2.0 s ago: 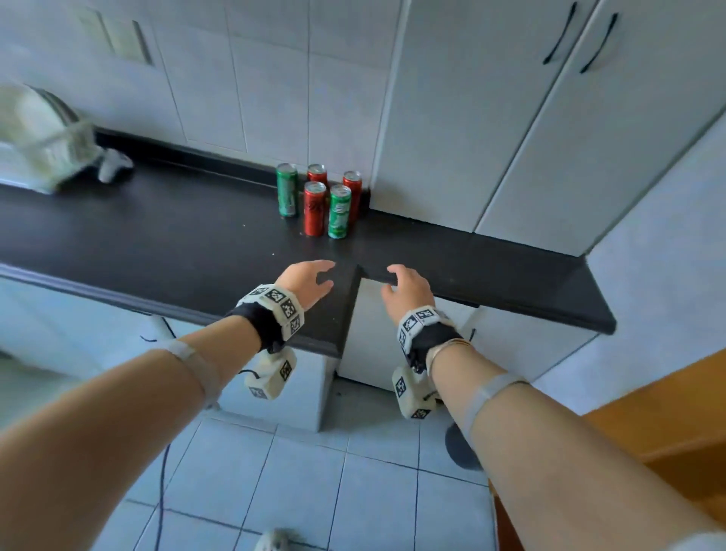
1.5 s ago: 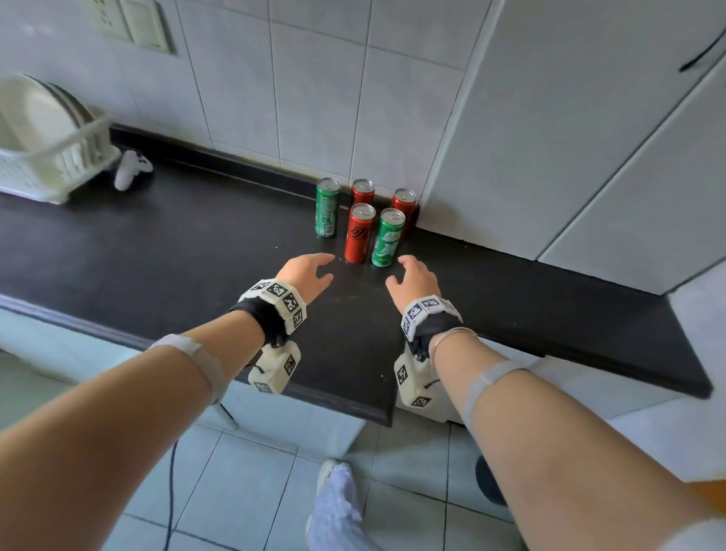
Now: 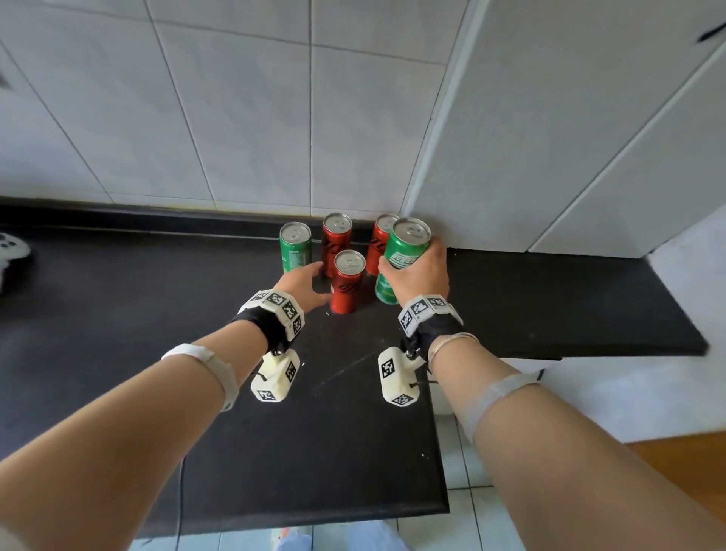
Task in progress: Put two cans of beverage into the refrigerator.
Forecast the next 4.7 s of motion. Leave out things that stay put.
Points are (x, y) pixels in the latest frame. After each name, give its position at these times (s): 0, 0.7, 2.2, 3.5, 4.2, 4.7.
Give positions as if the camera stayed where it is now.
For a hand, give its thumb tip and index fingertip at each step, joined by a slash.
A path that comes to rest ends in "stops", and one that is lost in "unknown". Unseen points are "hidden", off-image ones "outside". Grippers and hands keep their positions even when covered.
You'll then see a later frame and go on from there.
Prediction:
green Sprite can: (402, 260) (414, 275) outside hidden hidden hidden
red Coca-Cola can: (346, 282) (351, 272) outside hidden hidden hidden
left hand: (331, 295)/(320, 262) (365, 286)/(349, 256) outside unknown
right hand: (377, 257)/(416, 243) (394, 275)/(427, 259) outside unknown

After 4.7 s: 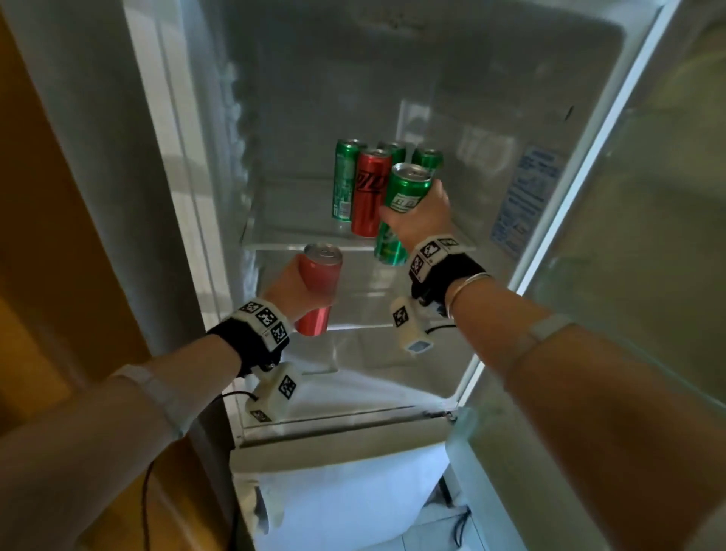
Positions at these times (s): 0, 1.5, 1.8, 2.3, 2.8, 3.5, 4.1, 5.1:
green Sprite can: (402, 212) (406, 194) (406, 194) (406, 194) (406, 194) hidden hidden hidden
red Coca-Cola can: (318, 289) (333, 177) (332, 187) (332, 186) (328, 208) (328, 208) hidden hidden
left hand: (335, 305)/(320, 267) (357, 180)/(333, 155) (360, 193)/(339, 172) (349, 205)/(330, 182) (303, 286)/(296, 265) outside unknown
right hand: (378, 208)/(412, 188) (405, 211)/(413, 199) (413, 225)/(417, 210) (399, 229)/(400, 218) (336, 277)/(348, 248) outside unknown

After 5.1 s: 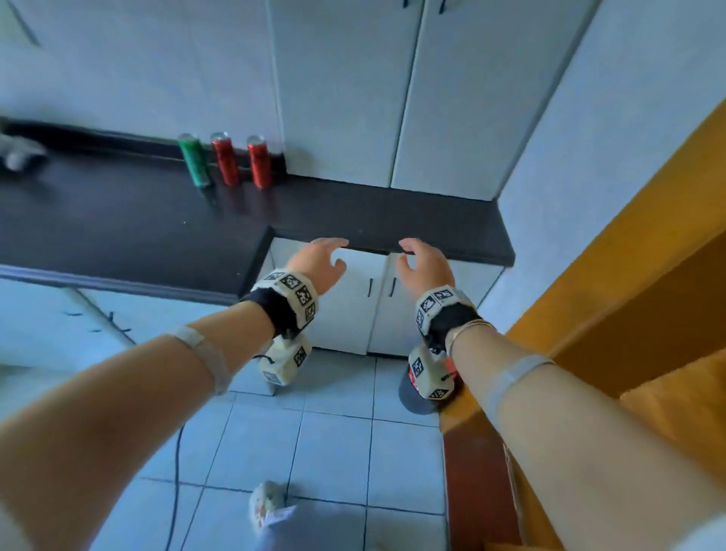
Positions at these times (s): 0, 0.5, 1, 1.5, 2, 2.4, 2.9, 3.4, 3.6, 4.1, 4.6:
green Sprite can: (194, 160) (194, 160) (194, 160) (194, 160) (190, 154) (196, 127) (235, 145) (236, 137) (232, 130) (294, 175) (406, 378)
red Coca-Cola can: (226, 159) (226, 159) (226, 159) (226, 159) (226, 159) (226, 159) (227, 158) (214, 138) (212, 126) (271, 167) (385, 326)
left hand: (338, 258)/(343, 237) (185, 199)/(193, 183) (156, 157)/(163, 146) (156, 152)/(163, 144) (152, 157)/(162, 152) (173, 141)/(181, 133) (224, 162)/(223, 150) (216, 138)/(215, 122) (212, 127)/(215, 108) (267, 172)/(281, 148) (371, 347)/(412, 316)
right hand: (400, 256)/(399, 244) (233, 188)/(235, 183) (201, 154)/(204, 148) (194, 161)/(211, 150) (177, 155)/(198, 151) (181, 127)/(205, 122) (220, 144)/(243, 140) (219, 136)/(245, 132) (216, 128)/(242, 125) (276, 170)/(307, 170) (387, 353)/(436, 386)

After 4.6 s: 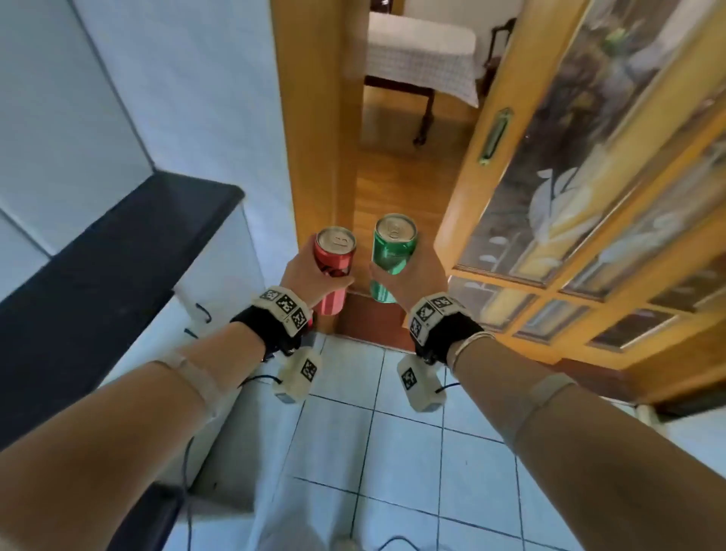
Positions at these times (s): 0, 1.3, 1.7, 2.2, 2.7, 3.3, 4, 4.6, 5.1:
green Sprite can: (391, 257) outside outside outside outside outside outside outside outside
red Coca-Cola can: (332, 269) outside outside outside outside outside outside outside outside
left hand: (356, 280)/(335, 241) outside outside outside outside outside outside outside outside
right hand: (370, 264)/(403, 237) outside outside outside outside outside outside outside outside

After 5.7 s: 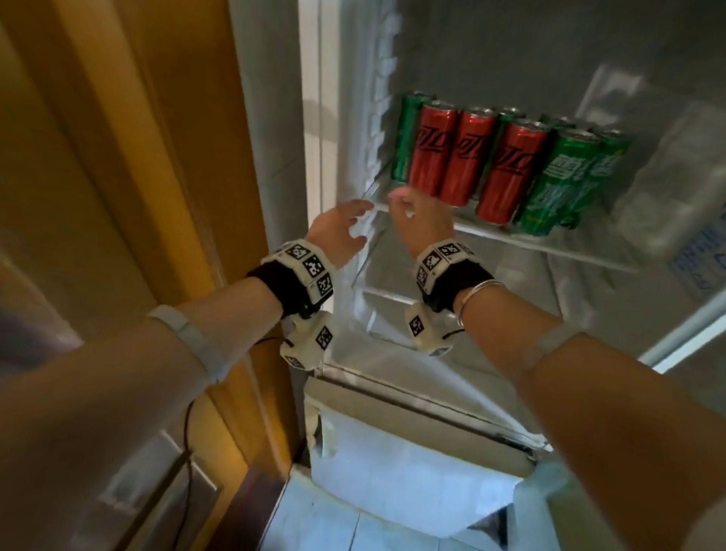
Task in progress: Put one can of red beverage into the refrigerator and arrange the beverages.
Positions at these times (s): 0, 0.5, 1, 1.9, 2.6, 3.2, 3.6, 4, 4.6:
left hand: (364, 237)/(369, 206) (121, 414)/(120, 355) outside unknown
right hand: (392, 201)/(386, 198) (156, 365)/(154, 305) outside unknown

